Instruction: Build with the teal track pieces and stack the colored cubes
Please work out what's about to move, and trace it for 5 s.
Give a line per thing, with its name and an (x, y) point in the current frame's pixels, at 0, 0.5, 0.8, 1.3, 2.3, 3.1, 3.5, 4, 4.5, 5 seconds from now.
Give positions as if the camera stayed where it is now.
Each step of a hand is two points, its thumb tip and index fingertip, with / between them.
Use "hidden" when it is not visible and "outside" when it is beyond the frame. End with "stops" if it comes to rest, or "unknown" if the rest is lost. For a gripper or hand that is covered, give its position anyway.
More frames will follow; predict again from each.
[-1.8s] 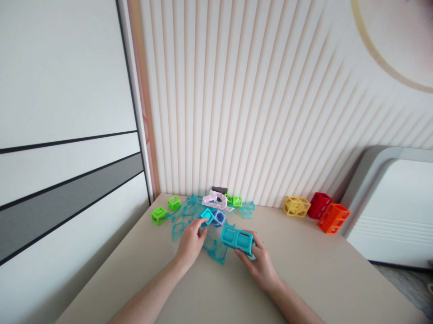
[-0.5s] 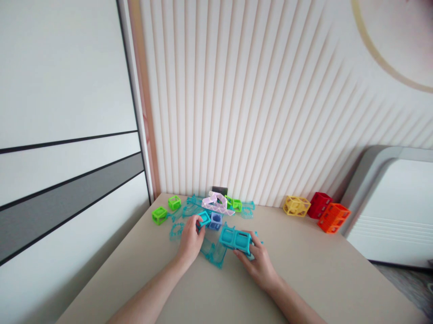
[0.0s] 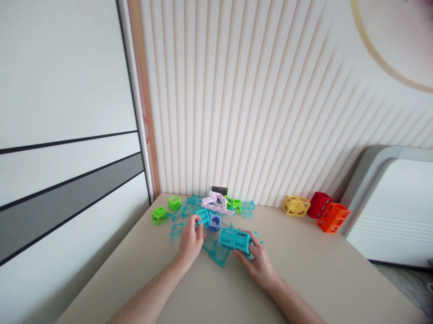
teal cube: (203, 217) (203, 216) (206, 217) (216, 229) (217, 242) (218, 239) (218, 238) (222, 235) (221, 237) (212, 228)
teal two-cube block: (235, 239) (235, 240) (235, 239) (241, 238) (242, 242) (245, 245) (244, 248) (246, 249) (245, 250) (234, 234)
left hand: (202, 223)/(201, 223) (202, 222)/(201, 223) (204, 225)/(204, 224) (213, 236)/(213, 230) (224, 255)/(225, 232) unknown
right hand: (236, 252)/(234, 249) (236, 251)/(233, 250) (236, 251)/(234, 249) (241, 250)/(237, 249) (240, 253)/(237, 255) (244, 250)/(245, 238) (244, 257)/(241, 255) (246, 254)/(248, 234) (247, 253)/(246, 236) (247, 243)/(242, 242)

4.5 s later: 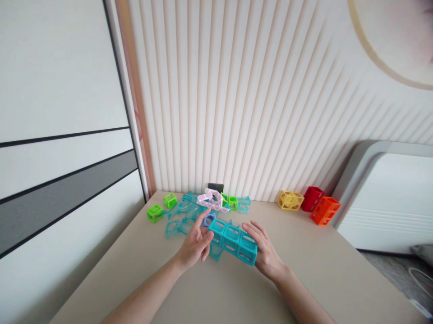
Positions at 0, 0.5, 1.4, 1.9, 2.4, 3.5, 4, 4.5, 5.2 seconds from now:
teal cube: (217, 232) (208, 224) (208, 225) (211, 230) stops
teal two-cube block: (241, 245) (231, 229) (230, 232) (232, 233) stops
left hand: (212, 230)/(210, 211) (208, 223)/(201, 217) (209, 222)/(206, 227) (210, 232)/(213, 241) (212, 234)/(218, 240) (217, 234)/(212, 237) (218, 233)/(212, 237) (219, 234)/(212, 238) (221, 239)/(217, 237)
right hand: (243, 247)/(242, 231) (242, 238)/(238, 237) (239, 247)/(236, 260) (247, 237)/(243, 253) (247, 234)/(243, 248) (242, 241)/(242, 253) (237, 247)/(234, 251) (238, 249)/(237, 256) (239, 247)/(244, 262)

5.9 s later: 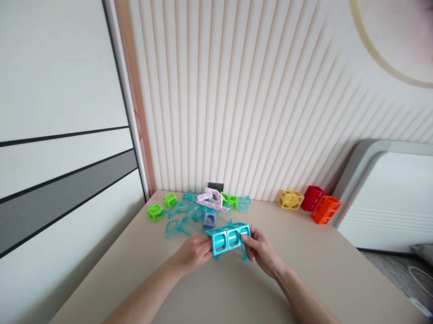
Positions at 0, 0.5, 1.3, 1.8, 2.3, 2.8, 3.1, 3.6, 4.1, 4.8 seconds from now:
teal cube: (218, 242) (218, 244) (225, 224) (214, 233) (213, 233) stops
teal two-cube block: (237, 236) (239, 238) (247, 225) (238, 232) stops
left hand: (217, 249)/(217, 254) (219, 250)/(218, 253) (212, 237)/(212, 224) (223, 242)/(215, 217) (221, 240)/(216, 224) (221, 243)/(214, 237) (221, 244)/(214, 238) (222, 245)/(214, 237) stops
right hand: (242, 234)/(243, 240) (241, 234)/(246, 244) (249, 225)/(253, 235) (238, 237)/(241, 240) (237, 239)/(240, 240) (237, 240)/(239, 239) (237, 240)/(238, 239) (238, 239)/(239, 242) (239, 240)/(241, 245) (239, 243)/(240, 245)

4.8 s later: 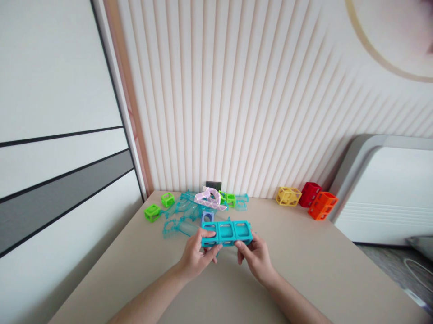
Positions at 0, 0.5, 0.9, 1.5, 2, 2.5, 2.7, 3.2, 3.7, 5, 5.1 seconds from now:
teal cube: (209, 235) (210, 235) (210, 233) (229, 216) (220, 235) (220, 233) (226, 236) (327, 222) (336, 230) stops
teal two-cube block: (233, 232) (235, 231) (234, 230) (249, 219) (242, 229) (239, 218) (242, 219) (344, 217) (346, 221) stops
left hand: (219, 246)/(211, 238) (220, 246)/(213, 239) (219, 243)/(213, 236) (213, 232)/(209, 220) (219, 242)/(217, 224) (219, 242)/(213, 229) (223, 248)/(223, 235) (223, 252)/(229, 255) (221, 248)/(225, 251) (202, 227)/(208, 216) (203, 228)/(209, 215)
right hand: (236, 241)/(237, 243) (236, 241)/(238, 245) (235, 237)/(237, 241) (256, 217)/(252, 229) (250, 223)/(247, 237) (237, 236)/(231, 223) (231, 238)/(231, 228) (321, 221)/(335, 218) (333, 229)/(346, 224) (260, 219)/(254, 211) (258, 221)/(253, 214)

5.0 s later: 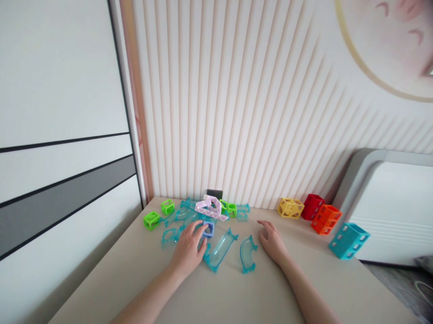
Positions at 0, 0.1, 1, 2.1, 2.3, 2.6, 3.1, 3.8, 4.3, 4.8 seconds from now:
green cube: (152, 220) (152, 220) (152, 220) (152, 220) (149, 214) (147, 214) (145, 213) (141, 211) (198, 232) (215, 248)
green cube: (168, 207) (168, 207) (168, 207) (168, 207) (168, 207) (165, 210) (160, 209) (154, 204) (202, 213) (227, 242)
left hand: (202, 238)/(209, 226) (203, 239)/(209, 225) (199, 230)/(203, 224) (153, 217)/(165, 206) (154, 216)/(162, 207) (158, 216)/(160, 210) (159, 214)/(157, 210) (153, 210)/(151, 208) (198, 221)/(199, 218) (224, 253)/(220, 243)
right hand: (261, 231)/(256, 222) (260, 233)/(255, 225) (258, 233)/(253, 229) (257, 232)/(254, 229) (257, 232)/(253, 229) (258, 232)/(254, 229) (258, 232)/(254, 229) (258, 233)/(254, 229) (258, 225)/(253, 219) (228, 250)/(228, 233)

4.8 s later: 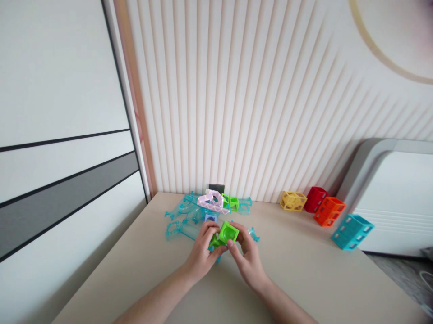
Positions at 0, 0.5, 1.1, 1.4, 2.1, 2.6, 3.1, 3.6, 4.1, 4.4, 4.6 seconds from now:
green cube: (229, 234) (231, 231) (231, 228) (231, 230) (232, 230) (231, 231) (227, 231) (226, 231) (232, 245) (232, 249) (232, 252)
left hand: (226, 244)/(222, 235) (213, 230)/(214, 227) (217, 232)/(212, 217) (213, 227)/(216, 220) (209, 223)/(217, 223) (215, 233)/(217, 219) (217, 231)/(213, 219) (220, 236)/(219, 227) (225, 243)/(220, 223) (224, 244)/(220, 224) (224, 247)/(221, 226)
right hand: (230, 241)/(230, 226) (231, 240)/(236, 224) (229, 238)/(236, 219) (229, 241)/(239, 221) (229, 241)/(239, 227) (229, 242)/(237, 227) (229, 243)/(233, 226) (228, 243)/(231, 227) (222, 253)/(228, 229) (223, 255)/(224, 234) (223, 260)/(221, 240)

